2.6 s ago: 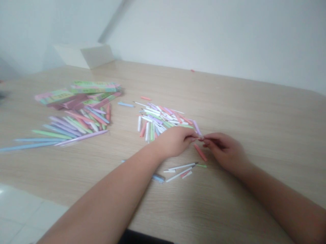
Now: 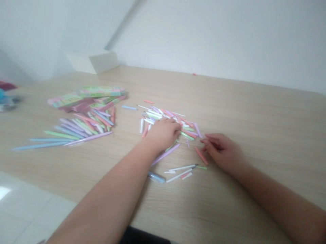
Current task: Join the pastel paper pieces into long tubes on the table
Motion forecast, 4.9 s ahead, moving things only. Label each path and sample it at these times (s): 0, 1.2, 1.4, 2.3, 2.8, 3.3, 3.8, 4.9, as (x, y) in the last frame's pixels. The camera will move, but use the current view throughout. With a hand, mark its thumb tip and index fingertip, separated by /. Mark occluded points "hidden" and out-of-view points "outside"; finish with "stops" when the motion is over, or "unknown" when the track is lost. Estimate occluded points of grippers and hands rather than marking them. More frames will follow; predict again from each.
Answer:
pink pen barrel: hidden (194, 133) (197, 134) (201, 139) (191, 127) (171, 109) (151, 100) (158, 103)
small lilac piece: (203, 139) hidden hidden hidden (213, 141) stops
left hand: (179, 131)/(181, 129) (186, 130)/(187, 132) (187, 132)/(189, 133) (195, 142)/(198, 140) (192, 131)/(191, 135) (174, 106)/(169, 124) (159, 95)/(157, 114) (160, 99)/(163, 114)
right hand: (204, 143)/(203, 137) (212, 135)/(212, 133) (212, 136)/(211, 134) (208, 143)/(206, 137) (204, 160)/(200, 160) unknown

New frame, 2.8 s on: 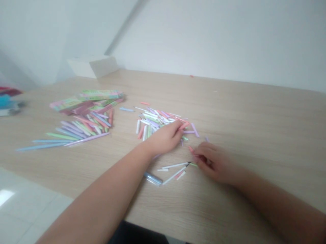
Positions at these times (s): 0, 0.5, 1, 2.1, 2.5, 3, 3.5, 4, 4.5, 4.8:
pink pen barrel: (183, 127) (163, 110) (143, 102) (152, 104) (154, 103) (153, 104) (156, 103) (157, 105) (158, 107) (160, 108)
left hand: (184, 130)/(184, 134) (166, 107)/(162, 124) (150, 96)/(150, 115) (153, 100)/(157, 114) (153, 101)/(157, 115) (155, 102)/(159, 115) (156, 103)/(161, 116) (157, 103)/(161, 117) (158, 105)/(161, 119) (161, 107)/(162, 120)

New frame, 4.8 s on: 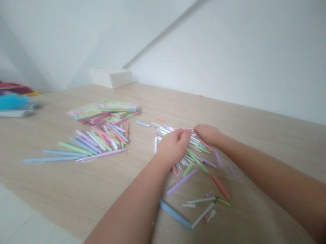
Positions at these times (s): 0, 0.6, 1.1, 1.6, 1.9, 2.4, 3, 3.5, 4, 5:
short coral pink tube: (221, 188) (221, 188) (221, 188) (221, 188) (221, 188) (221, 188) (223, 174) (237, 159) (237, 162) (225, 165)
pink pen barrel: (187, 131) (196, 155) (195, 156) (197, 157) (203, 159) (201, 155) (200, 156) (199, 156) (199, 156) (200, 160)
left hand: (190, 131)/(186, 143) (198, 155)/(195, 158) (193, 155)/(193, 158) (193, 158)/(193, 159) (209, 163)/(196, 163) (209, 155)/(195, 163) (206, 156)/(195, 163) (205, 157)/(194, 164) (205, 157)/(193, 164) (208, 163)/(198, 166)
right hand: (197, 134)/(197, 134) (232, 173)/(221, 167) (231, 174)/(222, 170) (227, 174)/(220, 170) (218, 173)/(216, 166) (224, 173)/(224, 174) (223, 173)/(225, 179) (241, 159)/(241, 159) (242, 162)/(240, 160) (228, 168)/(227, 164)

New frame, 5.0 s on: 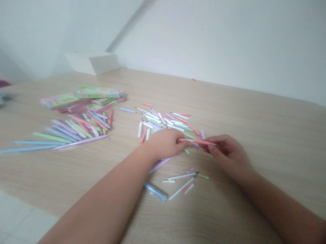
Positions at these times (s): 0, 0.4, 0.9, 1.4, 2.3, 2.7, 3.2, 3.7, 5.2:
short coral pink tube: (205, 142) (201, 143) (200, 145) (200, 145) (202, 146) (199, 147) (202, 141) (197, 142) (83, 119)
pink pen barrel: (183, 140) (185, 141) (186, 142) (185, 142) (188, 143) (189, 145) (186, 128) (183, 130) (70, 115)
left hand: (190, 142)/(182, 146) (187, 143)/(191, 143) (189, 145)/(190, 144) (189, 145)/(188, 144) (191, 145)/(190, 146) (192, 146)/(190, 147) (183, 120)/(188, 124) (180, 121)/(190, 128) unknown
right hand: (208, 145)/(208, 142) (205, 145)/(205, 142) (205, 145)/(203, 148) (201, 148)/(199, 144) (201, 149)/(199, 146) (201, 149)/(201, 154) (204, 147)/(205, 155) (199, 150)/(201, 158) (84, 120)/(92, 121)

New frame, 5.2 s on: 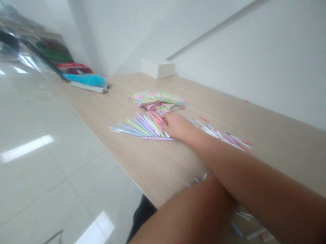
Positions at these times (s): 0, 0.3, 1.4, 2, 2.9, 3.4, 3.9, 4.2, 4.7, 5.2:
short lilac tube: hidden hidden hidden hidden hidden (254, 137) (285, 191) (287, 196) (283, 193) (290, 192)
right hand: (163, 122)/(164, 122) (242, 132)/(239, 125) (240, 138)/(236, 135) (234, 136)/(231, 135) (224, 132)/(223, 134) (252, 140)/(247, 142) (283, 196)/(275, 191) (283, 198)/(273, 192) (280, 195)/(270, 188) (285, 196)/(285, 186)

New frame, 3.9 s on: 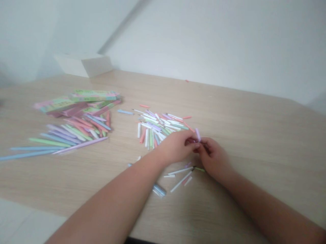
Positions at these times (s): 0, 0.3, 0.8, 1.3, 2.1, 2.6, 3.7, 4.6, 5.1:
long lilac tube: hidden hidden hidden hidden hidden hidden (163, 161) (169, 131) (172, 114)
left hand: (199, 145)/(198, 145) (197, 145)/(197, 145) (195, 145)/(197, 143) (192, 144)/(197, 144) (187, 142)/(192, 144) (188, 143)/(194, 144) (185, 136)/(181, 138) (177, 144)/(174, 147) (166, 117)/(170, 116)
right hand: (197, 145)/(194, 144) (197, 146)/(194, 145) (196, 145)/(192, 143) (197, 145)/(198, 137) (197, 143)/(198, 142) (198, 143)/(200, 143) (196, 145)/(194, 143) (198, 142)/(197, 142) (200, 138)/(199, 139)

